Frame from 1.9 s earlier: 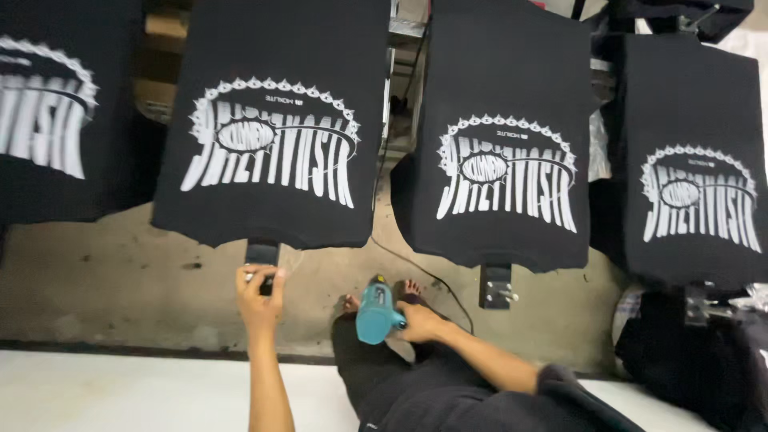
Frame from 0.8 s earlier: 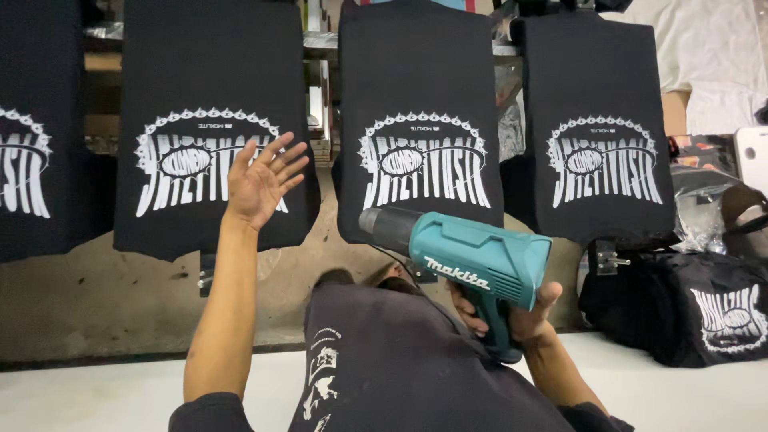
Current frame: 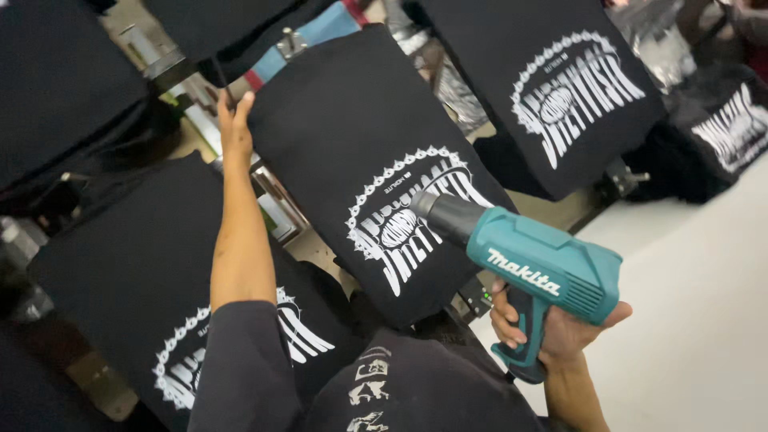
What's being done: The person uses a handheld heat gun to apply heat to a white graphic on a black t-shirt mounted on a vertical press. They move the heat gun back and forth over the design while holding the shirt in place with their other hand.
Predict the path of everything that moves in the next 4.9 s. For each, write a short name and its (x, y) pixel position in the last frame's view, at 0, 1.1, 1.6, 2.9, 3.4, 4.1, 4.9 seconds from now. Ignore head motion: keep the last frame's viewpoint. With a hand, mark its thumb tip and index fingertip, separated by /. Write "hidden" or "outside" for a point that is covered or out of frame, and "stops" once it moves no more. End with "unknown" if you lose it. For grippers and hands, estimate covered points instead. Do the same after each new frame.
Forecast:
teal Makita heat gun: (534, 262) (589, 365) (554, 376) (535, 400) outside outside outside
black power cord: (222, 78) (365, 393) outside (336, 412) outside outside (369, 357)
left hand: (249, 93)/(221, 91) outside outside outside outside outside (376, 366)/(369, 352)
right hand: (626, 321)/(493, 295) (666, 404)/(564, 387) (639, 405)/(539, 399) outside/(521, 424) outside outside outside

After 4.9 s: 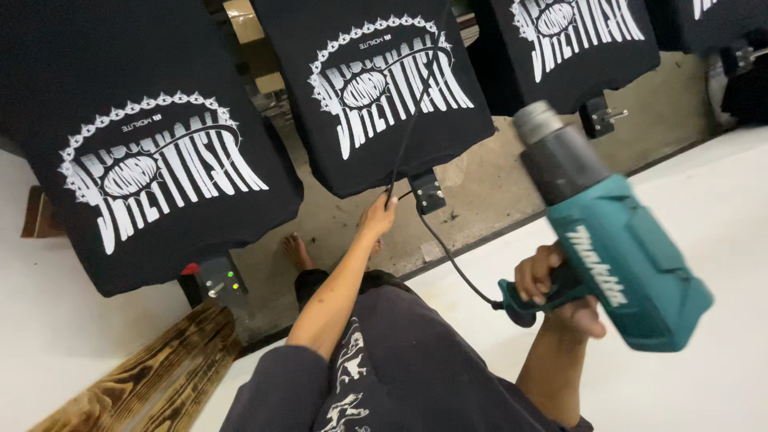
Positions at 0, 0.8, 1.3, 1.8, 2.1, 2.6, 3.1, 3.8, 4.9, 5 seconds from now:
teal Makita heat gun: (612, 254) (278, 367) (465, 310) (662, 251) (728, 259) (689, 243) outside (285, 296) (142, 140) (142, 118)
black power cord: (396, 174) (336, 219) (336, 219) (418, 157) (484, 210) (289, 244) stops
left hand: (395, 205)/(387, 203) (124, 240)/(169, 236) (268, 123)/(303, 124) (417, 182)/(411, 188) (476, 237)/(471, 236) (461, 232)/(463, 231) (477, 115)/(485, 117) (16, 249)/(99, 211) (89, 265)/(50, 260) (99, 257)/(46, 251)
right hand: (604, 341)/(554, 267) (323, 430)/(412, 369) (556, 404)/(417, 314) (725, 354)/(591, 241) outside/(649, 243) (748, 348)/(624, 235) outside/(702, 266) (379, 303)/(298, 352) (169, 136)/(163, 191) (170, 114)/(167, 173)

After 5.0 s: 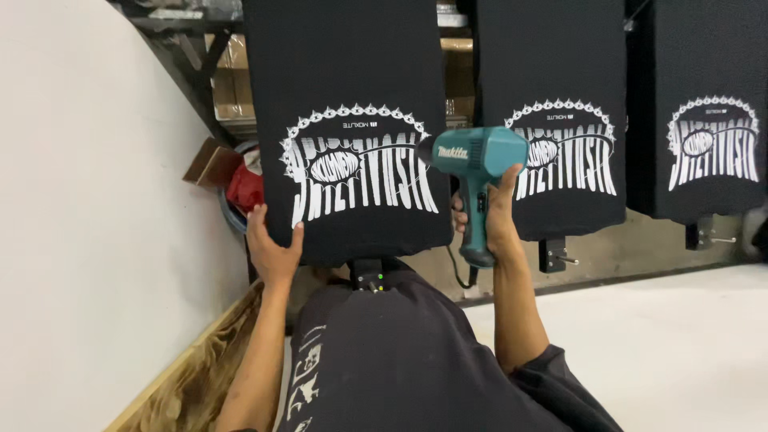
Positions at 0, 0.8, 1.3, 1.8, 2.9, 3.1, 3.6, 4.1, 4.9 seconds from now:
teal Makita heat gun: (478, 161) (459, 119) (466, 137) (463, 143) (460, 168) (463, 159) (460, 177) (466, 203) (466, 200)
left hand: (302, 233)/(266, 214) (328, 230)/(283, 201) (329, 229)/(285, 202) stops
right hand: (526, 174)/(460, 204) (499, 125)/(443, 155) (503, 146)/(446, 169) (499, 152)/(443, 173) (489, 181)/(442, 204) (495, 170)/(443, 193) (493, 187)/(443, 213) (498, 216)/(444, 238) (498, 212)/(447, 240)

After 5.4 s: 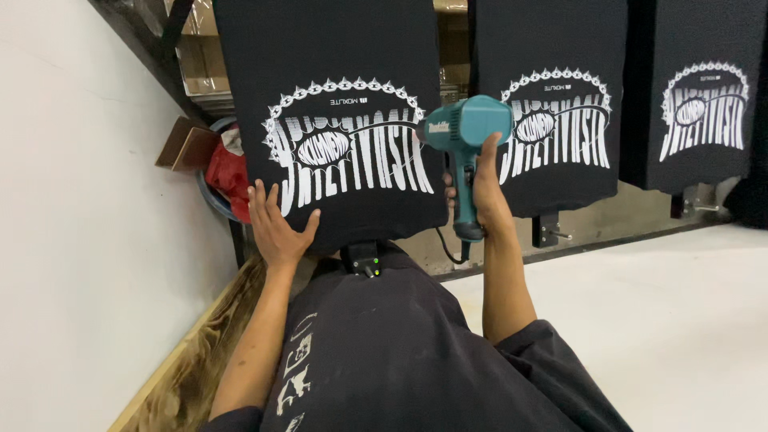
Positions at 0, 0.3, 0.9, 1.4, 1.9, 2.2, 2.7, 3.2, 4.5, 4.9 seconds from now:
teal Makita heat gun: (467, 132) (461, 108) (455, 143) (461, 190) (456, 181) (452, 145) (447, 102) (446, 142) (438, 160) (433, 109)
right hand: (502, 145)/(447, 176) (499, 119)/(446, 152) (493, 150)/(440, 182) (492, 203)/(443, 226) (490, 193)/(440, 222) (487, 156)/(435, 185) (482, 114)/(428, 146) (480, 150)/(429, 188) (469, 171)/(425, 206) (463, 119)/(417, 160)

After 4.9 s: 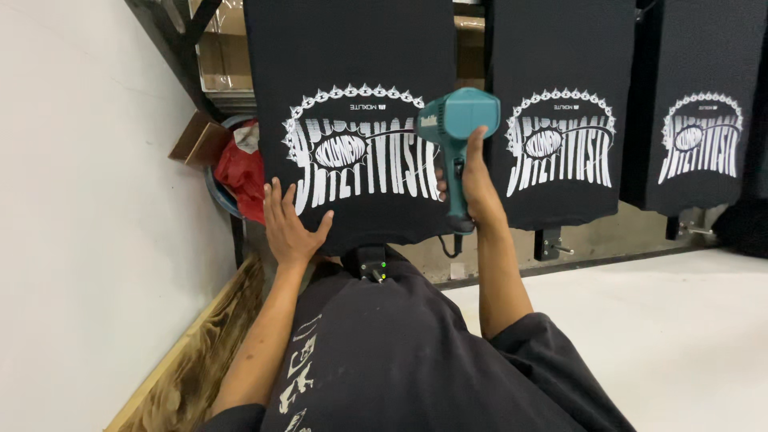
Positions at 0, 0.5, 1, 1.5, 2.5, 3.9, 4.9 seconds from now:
teal Makita heat gun: (457, 122) (450, 135) (453, 185) (453, 206) (444, 119) (438, 193) (430, 131)
right hand: (487, 134)/(436, 170) (484, 145)/(432, 178) (483, 195)/(435, 226) (481, 214)/(437, 249) (477, 126)/(428, 163) (462, 204)/(423, 241) (465, 137)/(416, 173)

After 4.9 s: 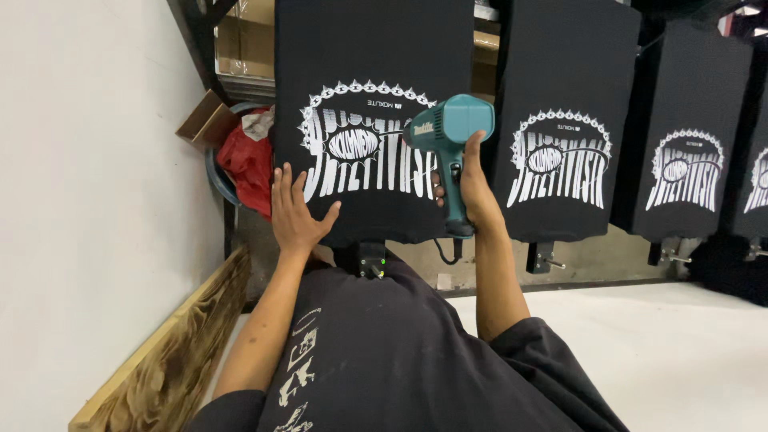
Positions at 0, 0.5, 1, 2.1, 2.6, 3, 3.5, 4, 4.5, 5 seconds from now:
teal Makita heat gun: (452, 130) (442, 116) (438, 119) (430, 194) (429, 155) (432, 119) (412, 135) (408, 174) (407, 188) (417, 126)
left hand: (341, 210)/(305, 181) (342, 209)/(304, 179) (341, 215)/(301, 179) (336, 246)/(302, 199) (337, 246)/(302, 198) (336, 243)/(298, 197) (330, 235)/(286, 189) (332, 243)/(290, 197) (333, 247)/(293, 198) (332, 234)/(290, 187)
right hand: (487, 138)/(433, 170) (474, 123)/(425, 163) (471, 134)/(416, 168) (457, 206)/(410, 234) (460, 160)/(412, 195) (463, 128)/(411, 162) (441, 142)/(394, 175) (440, 183)/(395, 226) (438, 194)/(396, 238) (447, 137)/(397, 170)

